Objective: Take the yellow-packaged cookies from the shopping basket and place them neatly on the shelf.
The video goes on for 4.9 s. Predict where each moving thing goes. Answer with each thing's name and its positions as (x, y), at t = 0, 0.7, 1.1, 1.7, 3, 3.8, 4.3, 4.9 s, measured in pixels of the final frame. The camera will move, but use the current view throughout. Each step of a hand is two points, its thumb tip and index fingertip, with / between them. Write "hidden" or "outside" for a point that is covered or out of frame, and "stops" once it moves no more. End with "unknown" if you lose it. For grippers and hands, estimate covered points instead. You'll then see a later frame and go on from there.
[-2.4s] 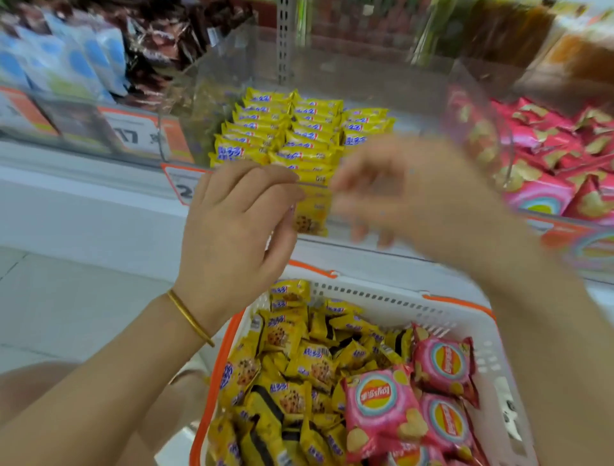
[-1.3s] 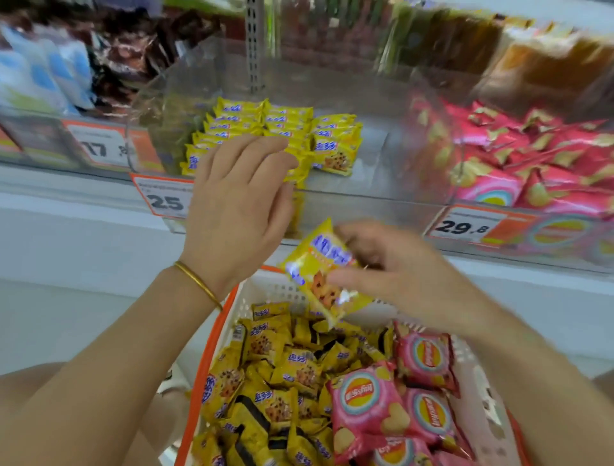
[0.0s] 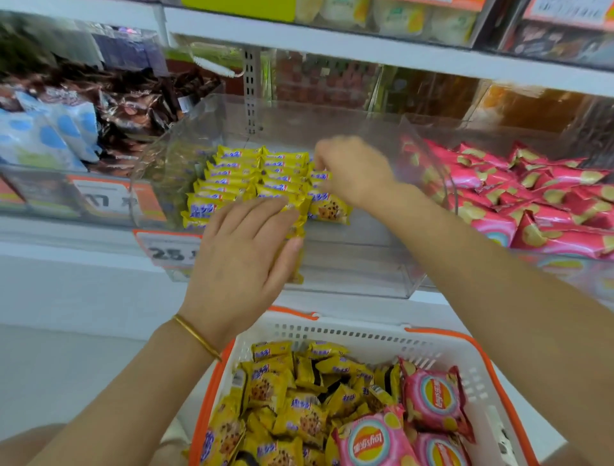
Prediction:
yellow cookie packet: (223, 437) (229, 434) (318, 368) (329, 211) (335, 212) stops
yellow cookie packet: hidden hidden hidden hidden (261, 385) (331, 359) (357, 289) (361, 164)
left hand: (296, 231)/(292, 216) (249, 303)/(261, 294) (322, 340)/(309, 333) (302, 224)/(288, 232) (250, 322)/(258, 323) (336, 351)/(330, 329) (361, 262)/(344, 240) (351, 208)/(339, 206)
right hand: (325, 179)/(321, 162) (217, 432)/(234, 409) (315, 354)/(319, 333) (328, 215)/(333, 191) (268, 395)/(275, 378) (346, 358)/(348, 342) (342, 296)/(352, 266) (373, 159)/(375, 142)

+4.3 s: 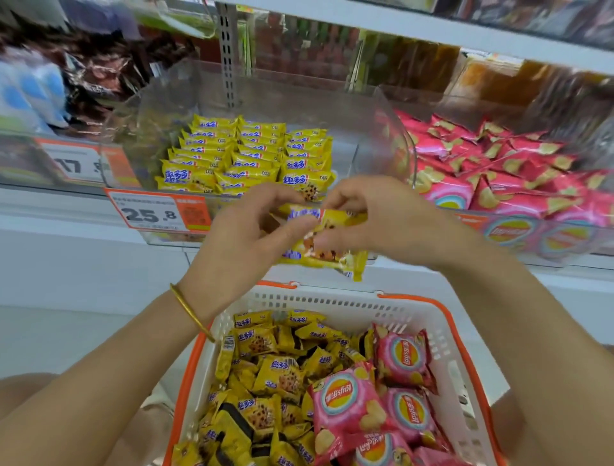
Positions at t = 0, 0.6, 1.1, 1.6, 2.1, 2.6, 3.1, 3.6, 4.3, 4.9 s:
yellow cookie packet: (322, 242) (338, 136) (336, 143) (334, 146) (344, 149) stops
yellow cookie packet: (279, 377) (279, 377) (279, 377) (279, 377) (279, 377) (274, 374) (325, 286) (354, 167) (344, 158) (347, 160)
left hand: (321, 211)/(309, 195) (320, 172)/(312, 173) (320, 196)/(323, 190) (318, 198)/(316, 198) (283, 261)/(291, 260) (263, 293)/(271, 282) (331, 264)/(325, 257) (310, 172)/(297, 191) (304, 174)/(302, 190) (293, 200)/(301, 194)
right hand: (306, 246)/(317, 221) (347, 130)/(350, 113) (356, 132)/(349, 122) (352, 144)/(349, 130) (329, 275)/(315, 276) (278, 383)/(281, 367) (322, 298)/(327, 280) (340, 135)/(340, 134) (352, 145)/(342, 130) (359, 153)/(335, 144)

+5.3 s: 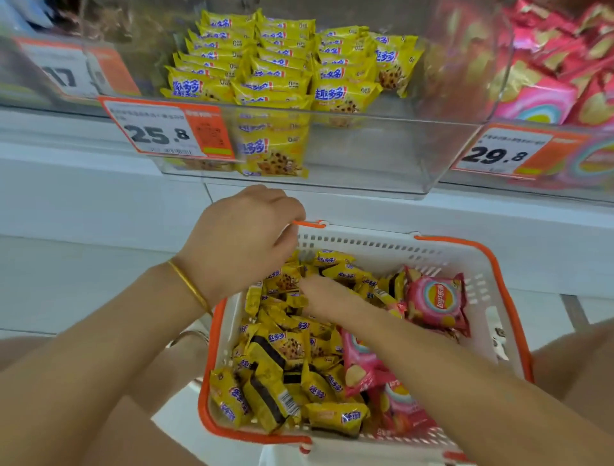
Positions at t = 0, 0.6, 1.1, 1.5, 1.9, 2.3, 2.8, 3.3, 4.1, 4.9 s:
yellow cookie packet: hidden (321, 273) (360, 230) (373, 195) (372, 76) (390, 24) (404, 66) (392, 76) stops
pink Lay's chip bag: (363, 360) (363, 360) (363, 360) (363, 360) (363, 360) (363, 360) (363, 360) (363, 360) (363, 360) (434, 296)
left hand: (296, 223)/(300, 224) (317, 231)/(325, 216) (375, 256)/(375, 209) (368, 189)/(379, 175) (384, 44)/(357, 13) (358, 8)/outside (397, 113)/(367, 131) (397, 112)/(376, 124) (360, 255)/(352, 257) (358, 290)/(348, 278)
right hand: (309, 303)/(308, 294) (325, 277)/(332, 278) (378, 199)/(367, 221) (380, 188)/(369, 158) (366, 92)/(387, 34) (382, 35)/outside (394, 67)/(401, 42) (412, 51)/(391, 33) (344, 320)/(353, 298) (404, 309)/(418, 283)

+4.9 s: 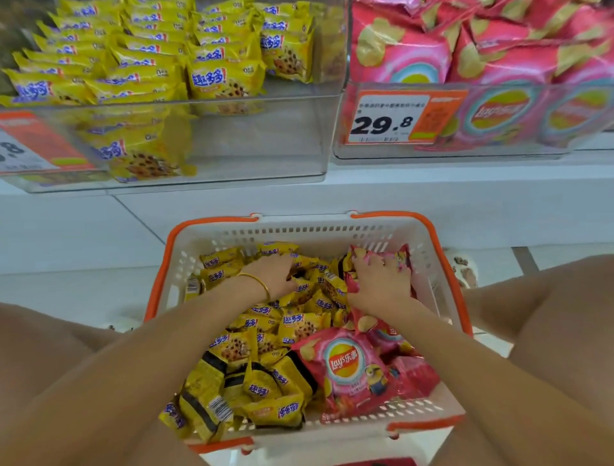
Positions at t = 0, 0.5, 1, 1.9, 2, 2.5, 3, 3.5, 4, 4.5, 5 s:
yellow cookie packet: (299, 286) (305, 280) (302, 268) (286, 58) (284, 58) (280, 62) (284, 60) (284, 60) (284, 60) (284, 60) hidden
yellow cookie packet: hidden hidden hidden hidden hidden hidden hidden (283, 260) (283, 239) (310, 142) (290, 63)
pink Lay's chip bag: (369, 274) (379, 300) stops
left hand: (298, 279)/(290, 268) (309, 288)/(304, 270) (301, 261)/(306, 245) (226, 83)/(221, 112) (226, 84)/(222, 115) (221, 81)/(221, 112) (220, 236)/(231, 225) (239, 235)/(237, 237) (301, 275)/(282, 206) (263, 169)/(256, 78) (232, 81)/(224, 102)
right hand: (345, 291)/(359, 262) (339, 261)/(334, 248) (310, 268)/(309, 242) (285, 56)/(284, 39) (293, 59)/(286, 37) (290, 42)/(280, 34) (284, 257)/(284, 252) (295, 256)/(290, 245) (287, 234)/(289, 237) (289, 146)/(309, 138) (279, 57)/(275, 28)

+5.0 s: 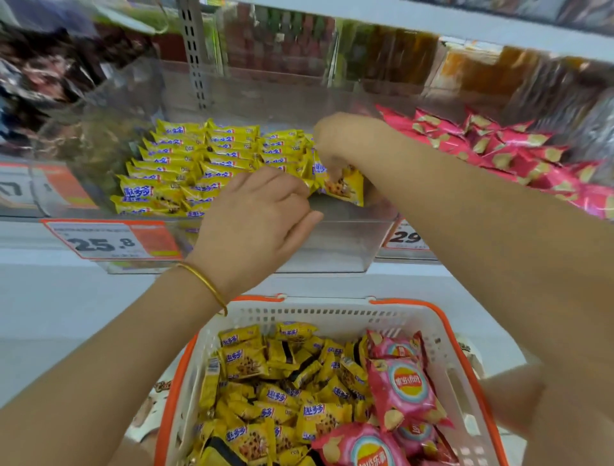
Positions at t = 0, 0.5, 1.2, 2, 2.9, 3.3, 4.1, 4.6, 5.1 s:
yellow cookie packet: hidden hidden (299, 197) (288, 185) (283, 193) (283, 193) (283, 193) hidden hidden
yellow cookie packet: (322, 422) (322, 422) (322, 422) (322, 422) (322, 422) (313, 418) (339, 153) (283, 201) (283, 198)
left hand: (317, 208)/(298, 215) (316, 206)/(294, 219) (288, 205)/(271, 216) (276, 187)/(282, 180) (304, 269)/(313, 271) (289, 342)/(292, 346) (241, 196)/(252, 192) (249, 221)/(247, 222) (245, 231)/(252, 213)
right hand: (330, 178)/(327, 157) (333, 164)/(321, 151) (341, 169)/(329, 170) (340, 172)/(326, 166) (340, 309)/(315, 303) (319, 422)/(322, 410) (318, 123)/(332, 113) (275, 204)/(269, 173) (276, 189)/(275, 164)

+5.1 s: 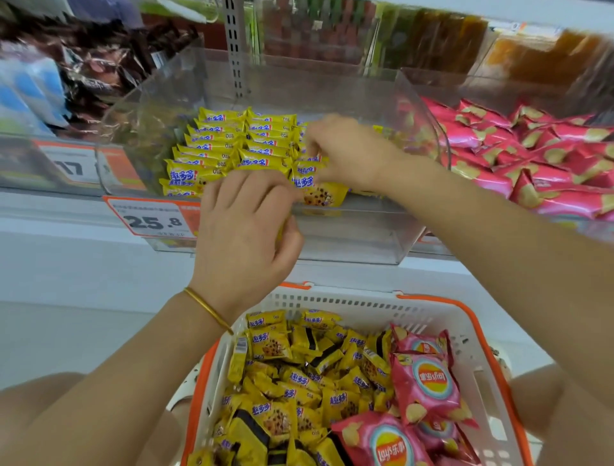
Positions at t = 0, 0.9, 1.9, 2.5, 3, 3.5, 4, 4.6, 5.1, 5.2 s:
yellow cookie packet: (319, 319) (307, 330) (355, 186) (315, 197) (321, 202) (321, 202) (321, 202) (321, 202) hidden hidden
yellow cookie packet: (269, 343) (269, 343) (269, 343) (269, 343) (269, 343) (265, 347) (288, 334) (344, 140) (315, 207) (316, 207)
left hand: (285, 217)/(292, 200) (293, 294)/(291, 284) (291, 141)/(291, 163) (281, 181)/(265, 200) (285, 273)/(285, 271) (262, 281)/(254, 275) (286, 318)/(285, 284) (295, 211)/(274, 187) (279, 242)/(264, 207) (282, 244)/(265, 210)
right hand: (312, 178)/(313, 153) (322, 342)/(312, 331) (355, 196)/(370, 169) (322, 193)/(318, 172) (300, 305)/(307, 295) (285, 348)/(276, 325) (290, 343)/(291, 330) (341, 157)/(350, 119) (321, 199)/(316, 184) (319, 210)/(316, 184)

